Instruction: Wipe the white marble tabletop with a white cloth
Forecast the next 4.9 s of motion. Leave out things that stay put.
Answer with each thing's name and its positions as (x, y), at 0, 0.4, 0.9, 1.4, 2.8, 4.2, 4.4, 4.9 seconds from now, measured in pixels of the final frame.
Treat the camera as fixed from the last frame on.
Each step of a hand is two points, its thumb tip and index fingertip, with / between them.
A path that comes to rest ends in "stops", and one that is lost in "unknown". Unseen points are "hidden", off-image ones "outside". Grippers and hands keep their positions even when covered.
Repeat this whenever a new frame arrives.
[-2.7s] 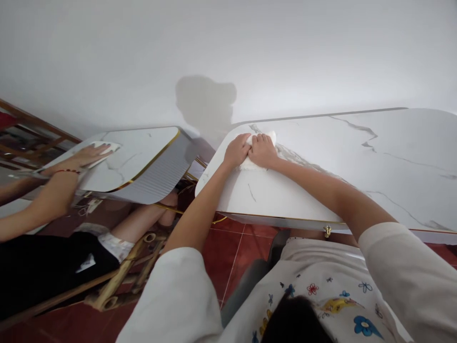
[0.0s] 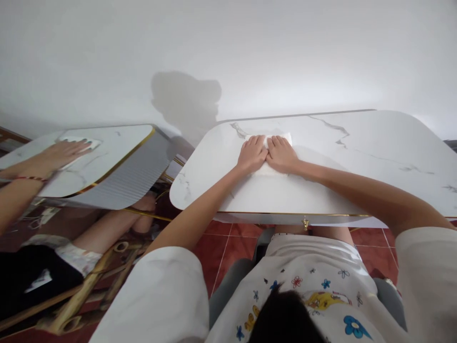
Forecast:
white cloth: (268, 153) (267, 129) (266, 125) (266, 140) (294, 146) (292, 134) (289, 144) (290, 187)
left hand: (264, 149)/(267, 139) (262, 122)/(267, 115) (262, 116)/(263, 111) (262, 134)/(266, 126) (290, 141)/(294, 132) (288, 128)/(291, 120) (286, 140)/(288, 134) (286, 178)/(291, 163)
right hand: (267, 153)/(268, 142) (268, 123)/(266, 119) (266, 118)/(267, 113) (266, 135)/(266, 128) (294, 142)/(290, 133) (293, 130)/(292, 123) (291, 142)/(288, 135) (290, 181)/(283, 165)

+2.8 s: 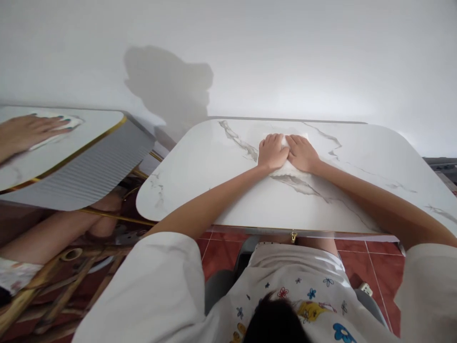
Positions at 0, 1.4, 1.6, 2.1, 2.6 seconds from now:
white cloth: (286, 153) (285, 140) (282, 151) (280, 198) (307, 185)
left hand: (283, 148)/(288, 138) (281, 134)/(285, 125) (278, 147)/(281, 140) (276, 189)/(283, 172) (306, 176)/(310, 161)
right hand: (287, 150)/(283, 139) (287, 136)/(286, 129) (284, 149)/(281, 141) (280, 193)/(274, 174) (311, 179)/(303, 163)

